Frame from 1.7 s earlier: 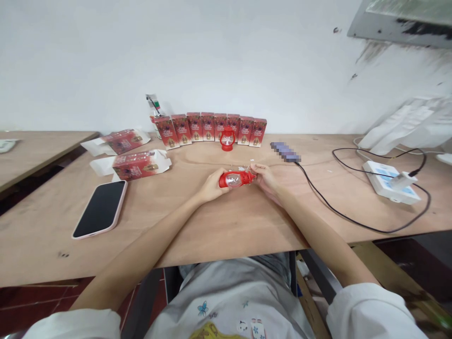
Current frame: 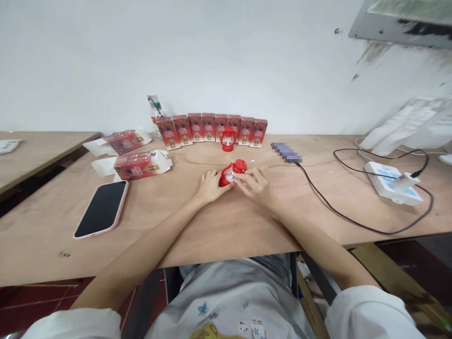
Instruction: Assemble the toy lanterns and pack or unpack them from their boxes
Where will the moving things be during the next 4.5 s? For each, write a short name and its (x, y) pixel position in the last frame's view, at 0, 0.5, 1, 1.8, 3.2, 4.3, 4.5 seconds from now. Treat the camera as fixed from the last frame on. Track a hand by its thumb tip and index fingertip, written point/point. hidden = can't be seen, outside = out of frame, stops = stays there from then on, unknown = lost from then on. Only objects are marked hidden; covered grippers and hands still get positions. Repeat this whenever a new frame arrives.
red toy lantern: (232, 173) (233, 175) (232, 176) (233, 176) (228, 191) stops
red lantern box with white flaps: (138, 166) (138, 166) (132, 167) (170, 164) (214, 161) (208, 154) (207, 155)
left hand: (232, 184)/(226, 178) (218, 183)/(221, 174) (170, 164)/(167, 160) (206, 165)/(204, 167) (223, 180)/(223, 182) (215, 178)/(213, 160) (215, 178)/(213, 163)
right hand: (236, 182)/(234, 178) (242, 178)/(247, 161) (236, 186)/(237, 173) (231, 194)/(227, 185) (233, 180)/(225, 177) (221, 172)/(217, 165) (220, 173)/(215, 165)

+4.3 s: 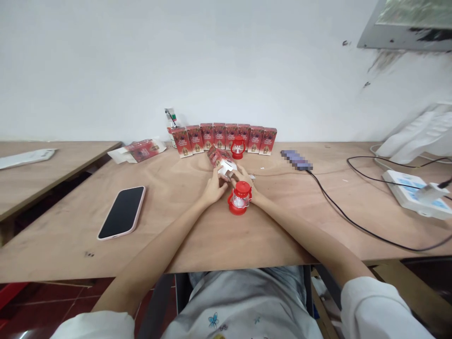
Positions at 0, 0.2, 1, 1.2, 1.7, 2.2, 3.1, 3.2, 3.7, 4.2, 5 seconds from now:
red lantern box with white flaps: (221, 162) (220, 162) (222, 162) (222, 162) (222, 162) (226, 163) (212, 168) (212, 168) (212, 167) (215, 166) (219, 166)
right hand: (231, 179)/(227, 172) (230, 180)/(226, 172) (235, 174)/(234, 165) (234, 176)/(233, 168) (235, 175)/(234, 174) (239, 174)/(233, 167) (236, 172)/(237, 171) (236, 172)/(238, 170) (235, 173)/(232, 174) (230, 181)/(229, 176) (232, 177)/(235, 174)

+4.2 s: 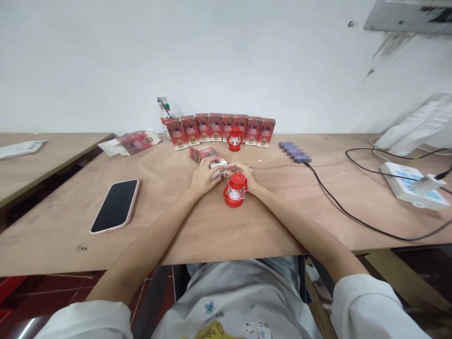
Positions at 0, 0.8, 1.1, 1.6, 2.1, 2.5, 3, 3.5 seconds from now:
red lantern box with white flaps: (209, 157) (213, 157) (211, 160) (212, 161) (210, 161) (210, 161) (215, 162) (225, 149)
right hand: (226, 173)/(225, 169) (228, 170)/(231, 167) (227, 172)/(231, 168) (226, 173)/(232, 171) (226, 171)/(231, 170) (227, 171)/(232, 170) (226, 174)/(227, 159) (228, 170)/(230, 157)

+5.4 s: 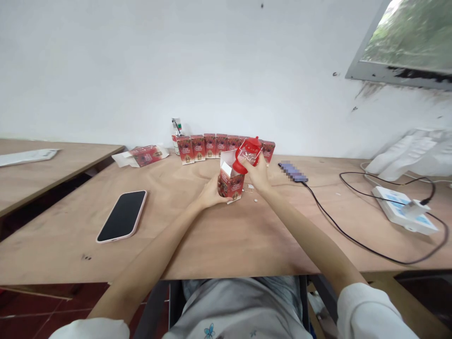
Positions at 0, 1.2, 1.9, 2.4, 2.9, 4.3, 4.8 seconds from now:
red toy lantern: (248, 154) (238, 160) (234, 164) (231, 164) hidden hidden hidden
red lantern box with white flaps: (230, 183) (232, 180) (232, 182) (228, 179) (230, 186) (235, 195) (237, 194)
left hand: (233, 199)/(227, 174) (233, 199)/(227, 174) (234, 200)/(227, 177) (230, 196)/(220, 166) (231, 199)/(226, 169) (234, 202)/(232, 173) (234, 201)/(233, 177)
right hand: (240, 156)/(248, 149) (234, 170)/(237, 148) (232, 180)/(237, 169) (232, 173)/(231, 161) (236, 172)/(234, 178) (243, 156)/(229, 163) (241, 170)/(231, 166)

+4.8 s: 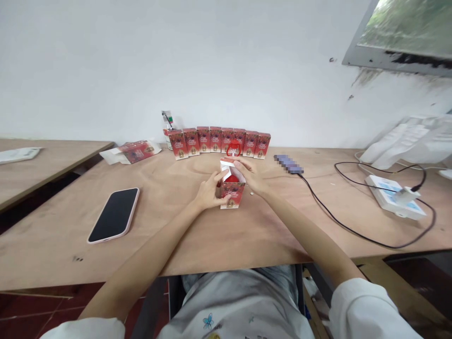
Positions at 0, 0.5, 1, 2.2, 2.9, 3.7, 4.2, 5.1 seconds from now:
red lantern box with white flaps: (232, 188) (231, 190) (232, 190) (245, 171) (275, 151) (277, 148) stops
red toy lantern: (233, 151) (233, 151) (233, 151) (233, 151) (233, 151) (233, 151) (228, 152) (225, 163)
left hand: (230, 196)/(228, 172) (231, 197)/(225, 172) (233, 198)/(228, 171) (231, 204)/(228, 183) (229, 198)/(228, 186) (229, 162)/(225, 159) (220, 150)/(219, 151) (215, 158)/(212, 155)
right hand: (235, 163)/(225, 160) (234, 182)/(222, 170) (236, 176)/(223, 173) (240, 185)/(248, 164) (272, 163)/(277, 160) (254, 175)/(256, 165) (245, 187)/(246, 172) (246, 190)/(245, 183)

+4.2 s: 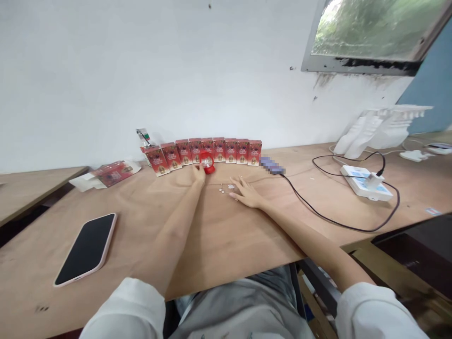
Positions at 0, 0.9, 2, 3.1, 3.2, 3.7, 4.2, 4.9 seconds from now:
red toy lantern: (207, 163) (201, 175) (223, 181) (233, 186) (234, 186) (238, 186) (235, 188) (236, 189)
left hand: (202, 161)/(202, 162) (197, 170)/(194, 166) (226, 187)/(225, 174) (235, 192)/(233, 173) (235, 194)/(233, 172) (226, 193)/(226, 189) (224, 186)/(224, 188) (236, 191)/(237, 191)
right hand: (230, 195)/(230, 179) (231, 197)/(231, 190) (233, 192)/(234, 193) (236, 192)/(232, 177) (235, 192)/(232, 179) (237, 189)/(235, 176) (236, 191)/(233, 180) (234, 194)/(229, 183)

